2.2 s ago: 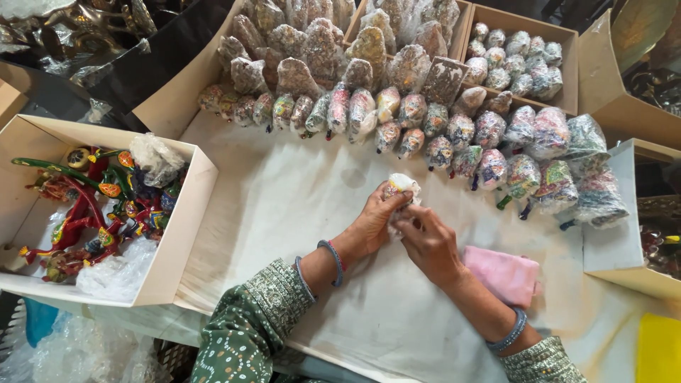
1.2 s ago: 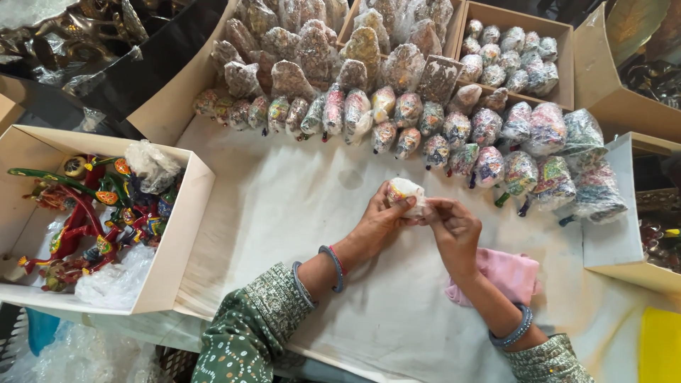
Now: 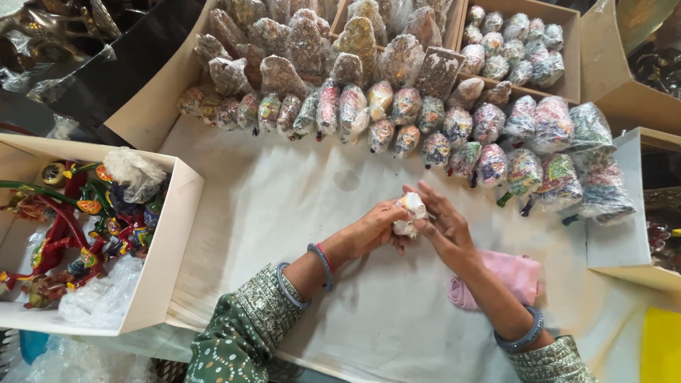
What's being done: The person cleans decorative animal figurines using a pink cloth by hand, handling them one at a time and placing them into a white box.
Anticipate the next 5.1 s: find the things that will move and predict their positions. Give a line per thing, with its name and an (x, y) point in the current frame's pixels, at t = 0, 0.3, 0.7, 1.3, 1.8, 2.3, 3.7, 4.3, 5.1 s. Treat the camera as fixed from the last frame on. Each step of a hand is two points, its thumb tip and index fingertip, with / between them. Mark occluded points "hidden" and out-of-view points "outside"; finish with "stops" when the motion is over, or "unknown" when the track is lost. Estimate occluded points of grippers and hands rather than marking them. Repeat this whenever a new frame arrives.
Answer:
white painted figurine in bubble wrap: (410, 214) (413, 218) (424, 209) (426, 207) (417, 209) (418, 210) (411, 203) stops
left hand: (409, 212)/(420, 209) (405, 199)/(423, 216) (408, 203)/(422, 212) (417, 215)/(422, 188) (416, 217)/(421, 195) (416, 224)/(421, 198) (402, 203)/(414, 191) (406, 207)/(418, 192) (409, 213)/(417, 194)
right hand: (420, 221)/(422, 185) (423, 220)/(418, 193) (437, 210)/(432, 188) (434, 206)/(433, 189) (433, 207)/(427, 188) (425, 218)/(426, 195) stops

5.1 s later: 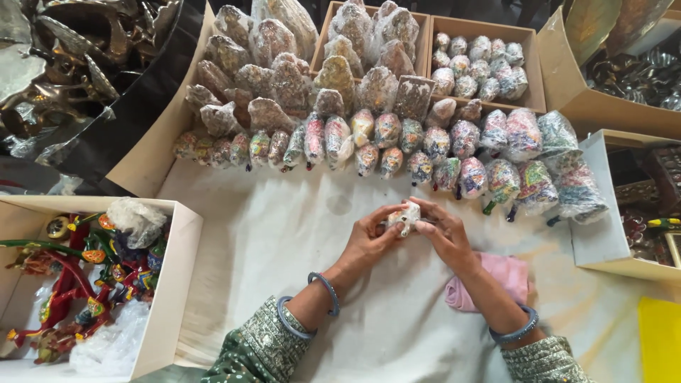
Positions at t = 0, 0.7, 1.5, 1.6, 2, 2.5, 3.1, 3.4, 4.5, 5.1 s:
strip of clear tape: hidden hidden hidden hidden hidden hidden outside outside hidden (414, 216)
left hand: (402, 228)/(408, 209) (397, 223)/(404, 206) (401, 226)/(406, 211) (400, 222)/(405, 208) (387, 217)/(392, 201) (397, 218)/(402, 203) (398, 219)/(403, 203) (398, 219)/(402, 203) (402, 225)/(404, 205) (399, 230)/(394, 192)
right hand: (417, 226)/(411, 203) (419, 218)/(416, 195) (411, 227)/(418, 198) (421, 221)/(433, 188) (475, 276)/(475, 263) outside outside outside outside/(627, 382) (419, 218)/(420, 217)

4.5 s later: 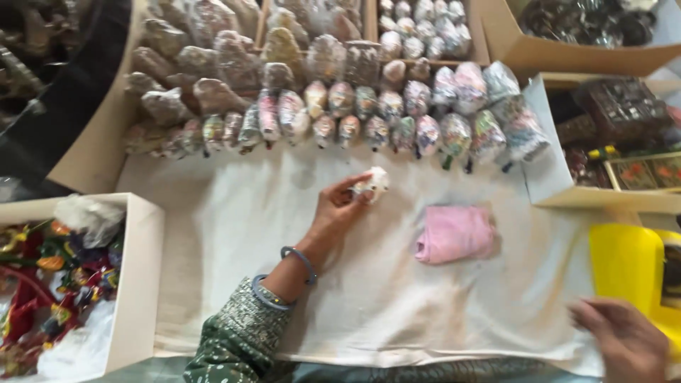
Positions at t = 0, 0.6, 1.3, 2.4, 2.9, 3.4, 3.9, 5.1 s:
white painted figurine in bubble wrap: (372, 184) (359, 183) (363, 184) (362, 170) (373, 179) (362, 178) (373, 190) (378, 185)
left hand: (368, 194)/(369, 175) (366, 197)/(356, 161) (365, 205)/(373, 182) (365, 186)/(364, 168) (372, 190)/(374, 173) (345, 175)/(360, 165) (360, 179)/(376, 182) (356, 181)/(367, 194)
right hand: (585, 312)/(583, 309) (384, 185)/(385, 184) (380, 188)/(389, 184) (385, 188)/(389, 189) (385, 181)/(391, 168) (382, 190)/(395, 160) (378, 192)/(379, 166) (385, 202)/(378, 175)

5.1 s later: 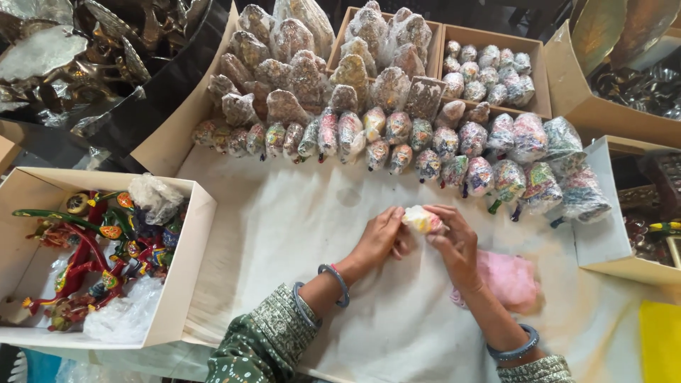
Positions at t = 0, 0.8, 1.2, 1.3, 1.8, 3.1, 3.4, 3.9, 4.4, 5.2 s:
white painted figurine in bubble wrap: (422, 220) (375, 205) (385, 202) (385, 200) (382, 200) (411, 191) (414, 194) (411, 189) (411, 182) (408, 183)
left hand: (400, 212)/(409, 227) (388, 212)/(374, 193) (395, 215)/(371, 180) (394, 217)/(373, 176) (392, 210)/(378, 186) (418, 205)/(404, 180) (423, 211)/(403, 178) (403, 205)/(404, 176) (404, 196)/(400, 187) (384, 215)/(386, 200)
right hand: (429, 239)/(425, 211) (429, 232)/(437, 206) (431, 227)/(431, 213) (430, 228)/(429, 214) (423, 229)/(423, 220) (428, 219)/(429, 207) (425, 212)/(425, 193) (412, 210)/(420, 184) (416, 208)/(421, 180) (439, 246)/(441, 219)

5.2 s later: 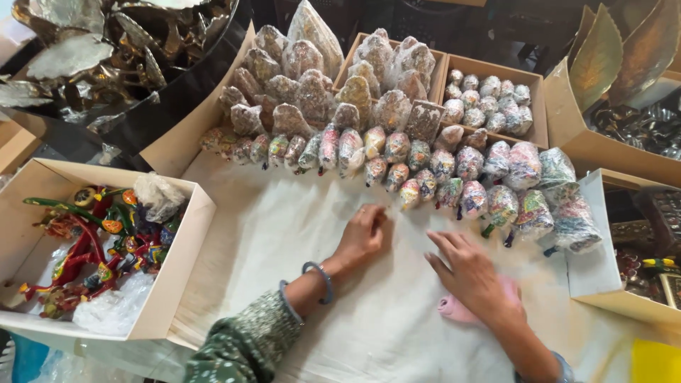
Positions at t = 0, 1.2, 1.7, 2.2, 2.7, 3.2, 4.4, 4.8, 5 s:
pink cloth: (473, 301) (313, 199) (310, 205) (302, 297) (307, 269) (309, 270) (383, 244) (390, 236) (386, 237)
dark blue painted animal figurine: hidden hidden hidden hidden hidden (100, 210) (370, 255) (375, 248) (367, 243)
left hand: (378, 226)/(380, 212) (231, 367)/(240, 333) (213, 344)/(219, 312) (100, 273)/(97, 258) (115, 239)/(105, 224) (116, 222)/(94, 204) (376, 264)/(373, 241) (379, 260)/(373, 245) (376, 252)/(370, 236)
right hand: (429, 258)/(433, 232) (327, 216)/(314, 199) (321, 227)/(302, 212) (328, 311)/(307, 300) (327, 290)/(307, 263) (329, 291)/(311, 265) (389, 250)/(387, 227) (388, 240)/(392, 226) (389, 247)/(391, 230)

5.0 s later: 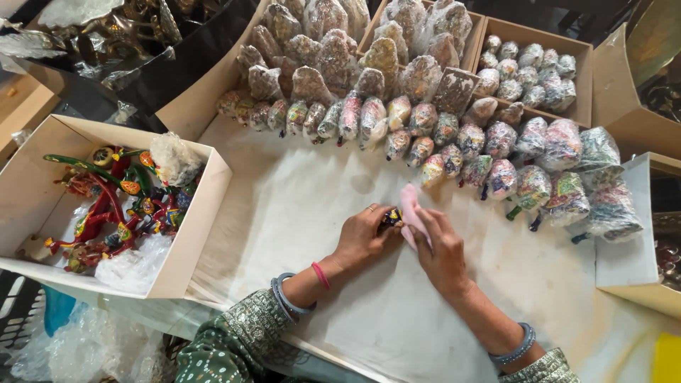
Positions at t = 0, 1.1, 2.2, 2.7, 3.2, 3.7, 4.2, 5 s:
pink cloth: (412, 214) (450, 212) (450, 220) (392, 232) (407, 227) (414, 222) (418, 222) (440, 219)
dark blue painted animal figurine: (390, 218) (409, 225) (401, 225) (394, 214) (389, 225) (389, 225) (399, 221) (410, 217)
left hand: (400, 228)/(394, 212) (410, 237)/(410, 218) (390, 212)/(407, 212) (382, 205)/(397, 213) (380, 202)/(400, 223) (372, 203)/(400, 234) (385, 208)/(408, 200) (399, 224)/(407, 204)
right hand: (414, 225)/(419, 207) (447, 220)/(451, 213) (444, 223)/(458, 212) (404, 251)/(387, 233) (413, 238)/(405, 218) (420, 238)/(411, 215) (407, 240)/(418, 204) (422, 232)/(438, 221)

